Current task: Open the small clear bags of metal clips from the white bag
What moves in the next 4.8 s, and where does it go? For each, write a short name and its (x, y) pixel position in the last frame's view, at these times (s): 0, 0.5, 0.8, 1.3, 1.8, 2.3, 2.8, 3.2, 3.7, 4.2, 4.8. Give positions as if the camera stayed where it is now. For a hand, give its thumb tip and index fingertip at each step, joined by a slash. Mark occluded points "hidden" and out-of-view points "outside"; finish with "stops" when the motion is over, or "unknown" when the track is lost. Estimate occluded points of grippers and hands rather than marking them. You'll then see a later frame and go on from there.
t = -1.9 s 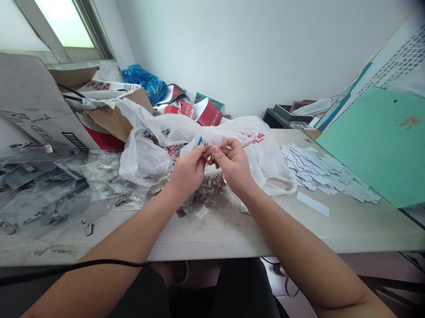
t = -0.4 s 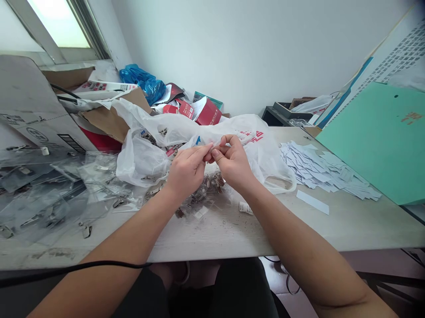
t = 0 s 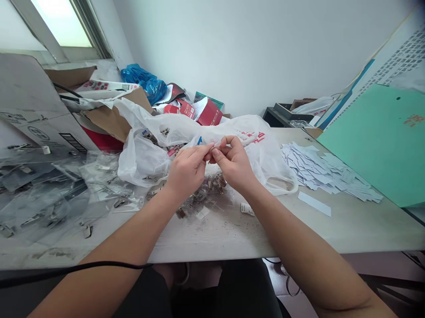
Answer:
small clear bag with metal clip: (211, 159) (212, 159) (213, 158) (211, 152) (231, 147) (205, 161) (206, 165) stops
left hand: (202, 156)/(214, 146) (202, 155)/(215, 146) (205, 156)/(218, 147) (200, 145)/(201, 147) (176, 142)/(177, 139) (177, 158)/(173, 156) (174, 156)/(169, 158) (179, 161)/(181, 160) (181, 163)/(181, 163) (184, 163)/(182, 161) (171, 140)/(168, 135)
right hand: (210, 148)/(221, 149) (211, 146)/(221, 149) (212, 147)/(224, 148) (223, 140)/(229, 143) (243, 136)/(249, 140) (210, 150)/(213, 147) (246, 142)/(244, 146) (230, 151)/(232, 147) (237, 146)/(236, 147) (240, 145)/(238, 149) (318, 116)/(304, 126)

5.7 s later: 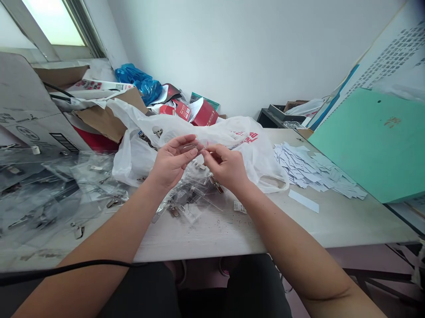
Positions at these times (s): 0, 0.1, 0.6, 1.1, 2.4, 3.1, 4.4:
small clear plastic bag: (199, 155) (201, 159) (201, 169) (200, 174) (198, 160) stops
silver metal clip: (183, 147) (186, 149) (204, 159) hidden (198, 165) (206, 167) hidden
left hand: (198, 150)/(193, 139) (197, 151)/(192, 139) (196, 157)/(192, 146) (200, 165)/(195, 156) (197, 149)/(190, 140) (195, 151)/(198, 144) (191, 150)/(199, 146)
right hand: (201, 152)/(201, 158) (207, 144)/(204, 159) (203, 167)/(200, 164) (196, 169)/(202, 175) (200, 160)/(205, 164) (198, 154)/(201, 154) (196, 164)/(198, 156)

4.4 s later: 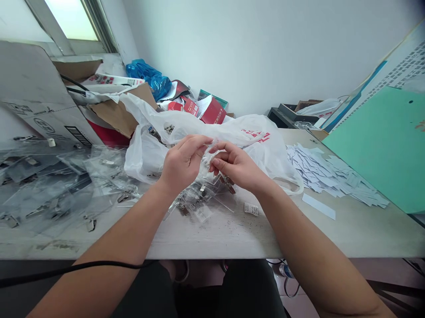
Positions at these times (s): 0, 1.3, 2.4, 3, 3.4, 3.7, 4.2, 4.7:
left hand: (204, 147)/(212, 144) (207, 149)/(217, 143) (207, 148)/(214, 142) (206, 147)/(208, 139) (205, 147)/(209, 138) (205, 147)/(210, 137) (203, 143)/(202, 134) (212, 148)/(207, 143)
right hand: (209, 162)/(210, 154) (209, 159)/(211, 145) (216, 158)/(214, 143) (214, 154)/(215, 142) (214, 154)/(212, 157) (208, 155)/(211, 159) (215, 153)/(211, 151) (215, 151)/(214, 151)

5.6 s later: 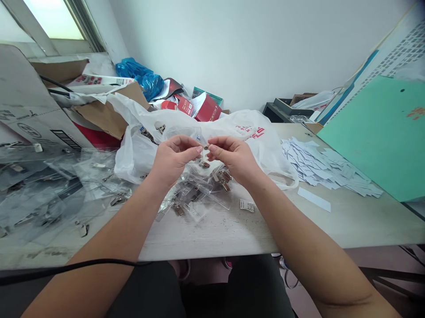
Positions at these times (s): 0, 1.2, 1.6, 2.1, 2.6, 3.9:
small clear plastic bag: (205, 152) (205, 154) (206, 154) (206, 152) (206, 161) (206, 161)
left hand: (206, 149)/(197, 147) (208, 152)/(202, 150) (209, 152)/(205, 151) (206, 146)/(197, 135) (174, 155)/(172, 152) (171, 124)/(174, 137)
right hand: (207, 146)/(208, 145) (207, 153)/(205, 153) (209, 154)/(208, 156) (212, 153)/(214, 156) (235, 148)/(237, 156) (251, 131)/(249, 129)

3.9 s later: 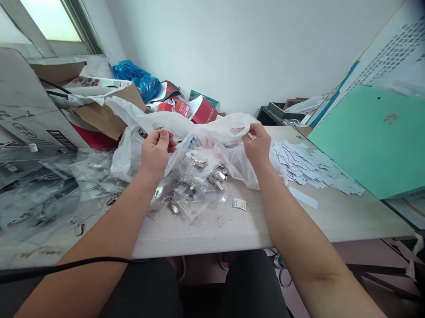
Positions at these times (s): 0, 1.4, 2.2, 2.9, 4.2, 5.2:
small clear plastic bag: hidden (284, 112) (200, 151) (202, 153) (201, 154) (195, 156)
silver metal clip: (160, 131) (167, 133) (184, 136) (202, 139) (200, 161) (202, 162)
left hand: (167, 127)/(171, 139) (170, 136)/(172, 134) (201, 153)/(203, 140) (196, 156)/(210, 141) (198, 152)/(203, 145) (186, 151)/(200, 143)
right hand: (244, 134)/(242, 132) (303, 115)/(289, 108) (204, 145)/(207, 146) (202, 143)/(202, 144) (199, 152)/(199, 162) (199, 154)/(201, 149)

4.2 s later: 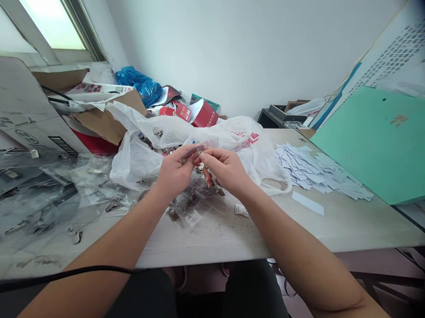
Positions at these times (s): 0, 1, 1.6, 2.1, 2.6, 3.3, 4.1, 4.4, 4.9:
silver metal clip: (201, 166) (204, 168) (213, 160) (214, 163) hidden hidden (211, 159) (201, 170) (201, 170)
left hand: (198, 157)/(204, 150) (187, 156)/(201, 147) (185, 159)/(204, 150) (184, 159)/(208, 150) (182, 159)/(206, 149) (183, 158)/(206, 149) stops
right hand: (199, 156)/(199, 167) (199, 160)/(201, 154) (220, 127)/(209, 155) (203, 148)/(213, 158) (201, 151)/(217, 157) (202, 149)/(218, 156) (210, 142)/(215, 155) (204, 154)/(217, 156) (204, 154)/(216, 156)

